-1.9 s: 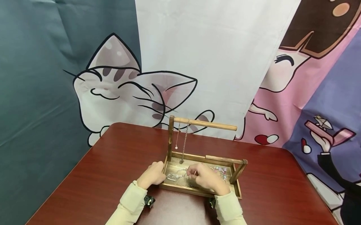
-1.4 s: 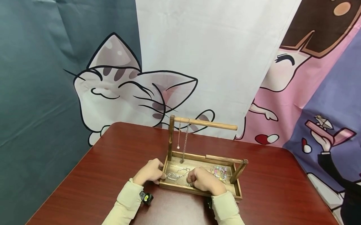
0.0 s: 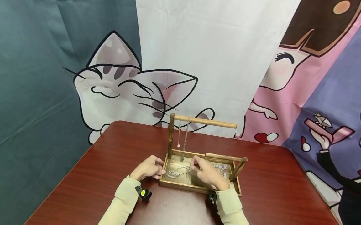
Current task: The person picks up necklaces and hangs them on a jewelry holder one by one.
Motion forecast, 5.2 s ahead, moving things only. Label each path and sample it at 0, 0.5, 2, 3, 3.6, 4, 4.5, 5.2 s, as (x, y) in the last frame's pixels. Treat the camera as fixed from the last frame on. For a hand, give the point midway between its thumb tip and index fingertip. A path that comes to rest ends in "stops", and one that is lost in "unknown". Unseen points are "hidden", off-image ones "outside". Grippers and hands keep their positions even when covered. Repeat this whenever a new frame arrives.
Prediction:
thin fine-chain necklace: (190, 174) (190, 174) (194, 175) (190, 166) (190, 152) (193, 147) (197, 143) (212, 142)
right hand: (194, 170) (190, 169) (199, 172) (196, 154) (196, 140) (199, 129) (203, 126) (221, 124)

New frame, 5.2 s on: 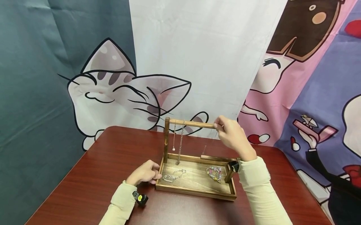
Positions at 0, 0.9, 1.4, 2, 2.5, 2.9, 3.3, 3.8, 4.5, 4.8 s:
thin fine-chain necklace: (206, 143) (228, 140) (223, 140) (217, 140) (205, 140) (197, 139) (191, 140) (186, 139) stops
right hand: (215, 126) (234, 124) (232, 122) (222, 121) (211, 120) (202, 121) (193, 120) (191, 120) (197, 137) (194, 160)

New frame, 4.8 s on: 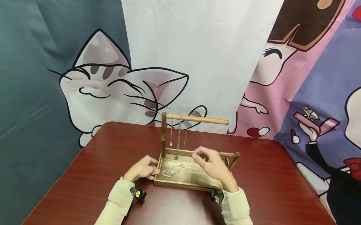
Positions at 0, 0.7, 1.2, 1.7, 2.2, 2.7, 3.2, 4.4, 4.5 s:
silver link-chain necklace: (171, 171) (171, 171) (171, 171) (170, 172) (171, 172) (171, 171) (171, 170) (181, 162) (184, 157)
right hand: (192, 157) (182, 171) (179, 175) (185, 179) (184, 171) (180, 165) (177, 164) (184, 144) (186, 142)

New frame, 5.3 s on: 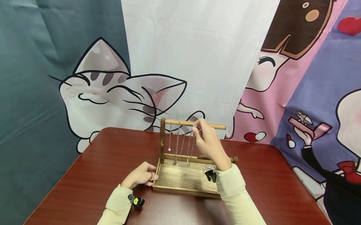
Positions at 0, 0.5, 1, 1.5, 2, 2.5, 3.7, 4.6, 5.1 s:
silver link-chain necklace: (191, 146) (192, 145) (205, 144) (222, 143) (224, 141) (224, 138) (211, 136) (194, 136) (193, 137)
right hand: (193, 129) (196, 128) (210, 127) (228, 127) (232, 125) (231, 120) (218, 115) (199, 116) (196, 118)

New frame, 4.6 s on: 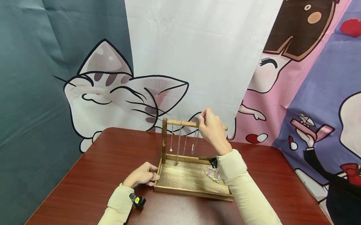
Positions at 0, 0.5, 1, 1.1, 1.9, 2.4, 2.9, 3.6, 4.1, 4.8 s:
right hand: (200, 117) (198, 118) (199, 121) (200, 122) (203, 153) (201, 172) (212, 177) (213, 183) (215, 182) (210, 184)

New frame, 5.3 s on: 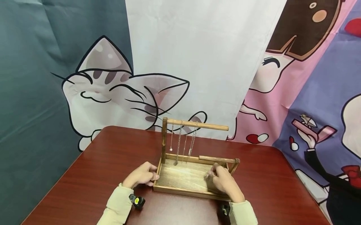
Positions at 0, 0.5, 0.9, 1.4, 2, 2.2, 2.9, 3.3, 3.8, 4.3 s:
colorful beaded necklace: (209, 176) (207, 179) (209, 177) (212, 171) (212, 159) (212, 157) (207, 148) (196, 146) (198, 144) (210, 142)
right hand: (209, 174) (209, 173) (211, 168) (216, 157) (217, 143) (217, 138) (210, 129) (201, 127) (203, 126) (216, 124)

